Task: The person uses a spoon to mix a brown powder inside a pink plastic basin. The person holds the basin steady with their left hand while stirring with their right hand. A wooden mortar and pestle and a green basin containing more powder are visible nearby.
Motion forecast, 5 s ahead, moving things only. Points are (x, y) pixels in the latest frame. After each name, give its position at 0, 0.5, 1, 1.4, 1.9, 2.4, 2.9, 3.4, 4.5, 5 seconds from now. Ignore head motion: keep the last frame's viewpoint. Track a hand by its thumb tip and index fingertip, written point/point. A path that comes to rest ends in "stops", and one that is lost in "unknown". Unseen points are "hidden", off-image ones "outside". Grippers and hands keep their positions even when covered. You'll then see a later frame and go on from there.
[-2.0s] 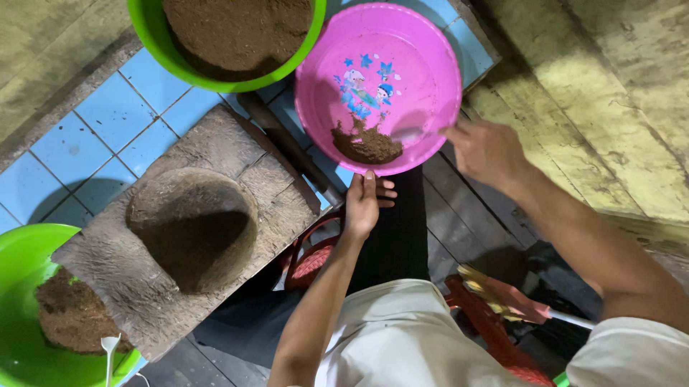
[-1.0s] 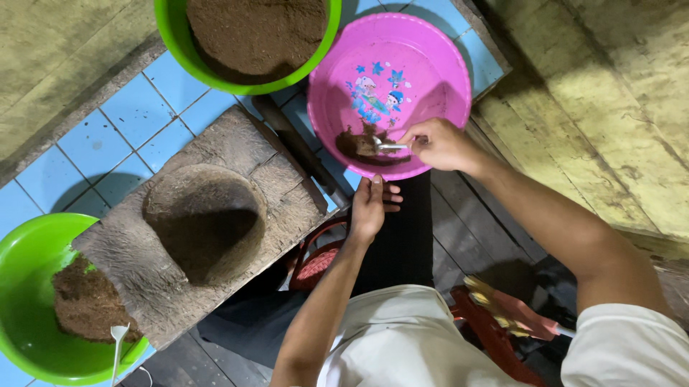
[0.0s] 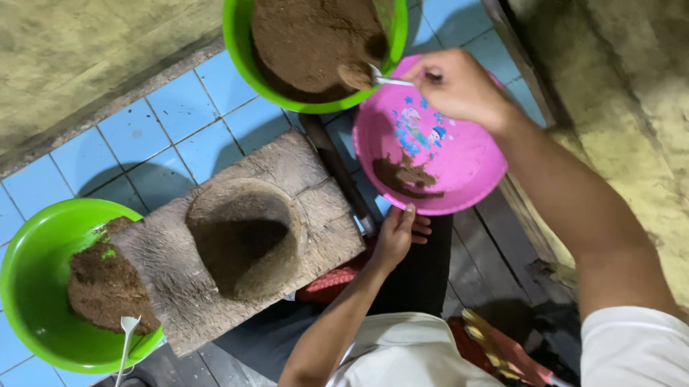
metal spoon: (382, 80) (379, 63) (404, 162) (425, 170) (434, 184) (428, 171) (419, 134) (433, 134) (449, 144) (434, 160)
right hand: (418, 82)/(399, 82) (421, 75)/(399, 64) (433, 177)/(418, 170) (452, 186)/(444, 182) (468, 188)/(456, 190) (451, 175)/(432, 173) (441, 144)/(427, 145) (464, 140)/(452, 138) (482, 153)/(466, 155) (463, 158)/(443, 161)

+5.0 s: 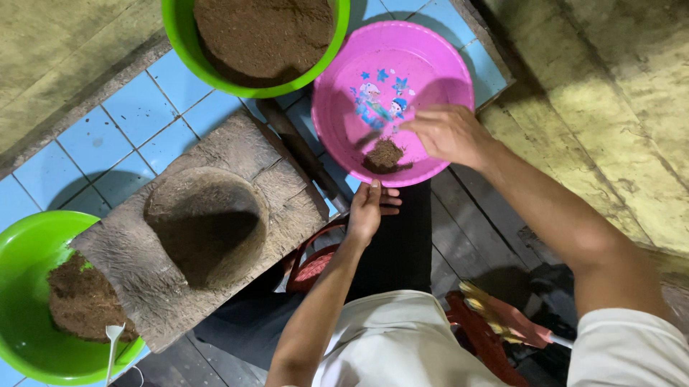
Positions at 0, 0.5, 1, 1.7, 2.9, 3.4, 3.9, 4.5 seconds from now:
metal spoon: (392, 129) (388, 129) (359, 102) (365, 107) (391, 110) (429, 116) (419, 135) (398, 161)
right hand: (420, 123)/(401, 129) (407, 132)/(392, 138) (385, 106)/(371, 105) (388, 110)/(371, 111) (422, 116)/(408, 116) (454, 134)/(442, 128) (445, 149)/(440, 145) (421, 162)/(411, 163)

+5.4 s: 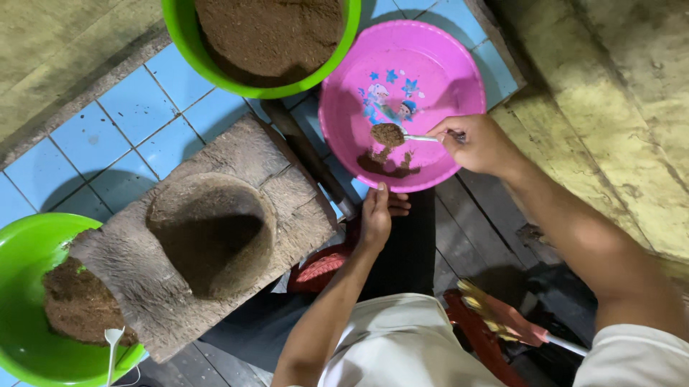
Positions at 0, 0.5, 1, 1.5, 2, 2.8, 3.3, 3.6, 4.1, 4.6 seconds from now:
metal spoon: (410, 137) (369, 96) outside (395, 95) (412, 166) (414, 149) (413, 160) (397, 124) (415, 140) (421, 147)
right hand: (441, 143)/(426, 140) (407, 99)/(392, 96) (302, 8)/outside (429, 93)/(405, 91) (444, 168)/(426, 168) (449, 147)/(433, 147) (442, 154)/(430, 156) (432, 128)/(405, 122) (443, 134)/(428, 138) (447, 142)/(433, 144)

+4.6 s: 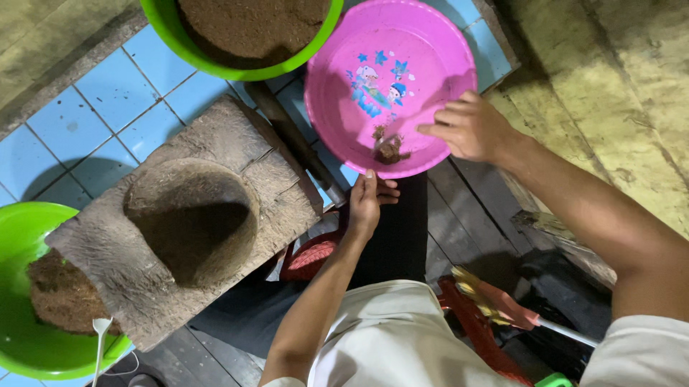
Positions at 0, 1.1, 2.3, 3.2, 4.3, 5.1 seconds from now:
metal spoon: (411, 132) (417, 132) (421, 141) (441, 140) (434, 132) (456, 83)
right hand: (437, 127)/(424, 129) (451, 133)/(435, 131) (457, 142)/(450, 144) (476, 133)/(471, 135) (473, 131)/(449, 124) (475, 102)/(479, 73)

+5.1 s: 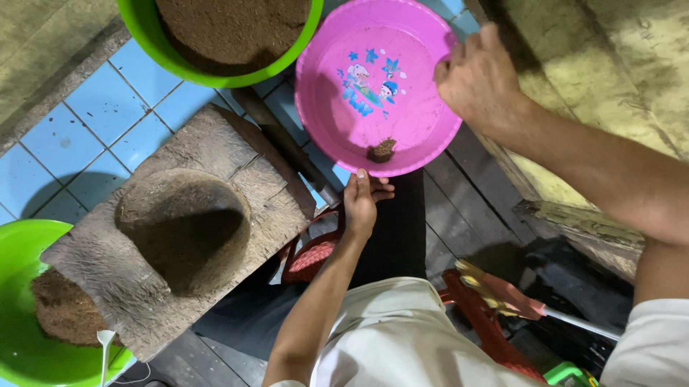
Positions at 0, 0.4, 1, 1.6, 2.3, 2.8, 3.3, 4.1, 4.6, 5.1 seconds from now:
metal spoon: (444, 77) (433, 101) (448, 50) (446, 51) (444, 87) (444, 86) (443, 59) (434, 115) (439, 102) (446, 95)
right hand: (464, 95)/(466, 65) (465, 112)/(457, 98) (496, 61)/(481, 42) (484, 42)/(474, 37) (467, 97)/(462, 68) (465, 104)/(459, 64) (499, 58)/(488, 40) (462, 113)/(469, 91) (476, 65)/(480, 79) (490, 78)/(488, 76)

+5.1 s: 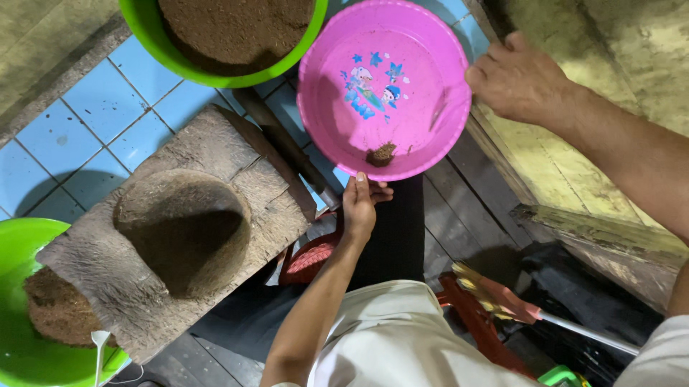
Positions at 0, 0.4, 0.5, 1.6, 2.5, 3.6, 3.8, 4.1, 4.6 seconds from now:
metal spoon: (448, 99) (442, 109) (446, 113) (411, 114) (395, 153) (349, 98) (281, 43) (321, 71) (373, 108)
right hand: (492, 84)/(490, 81) (483, 103)/(483, 99) (485, 104)/(486, 96) (453, 102)/(463, 120) (435, 159)/(407, 146) (396, 101)/(385, 97) (327, 43)/(311, 46) outside (414, 112)/(411, 111)

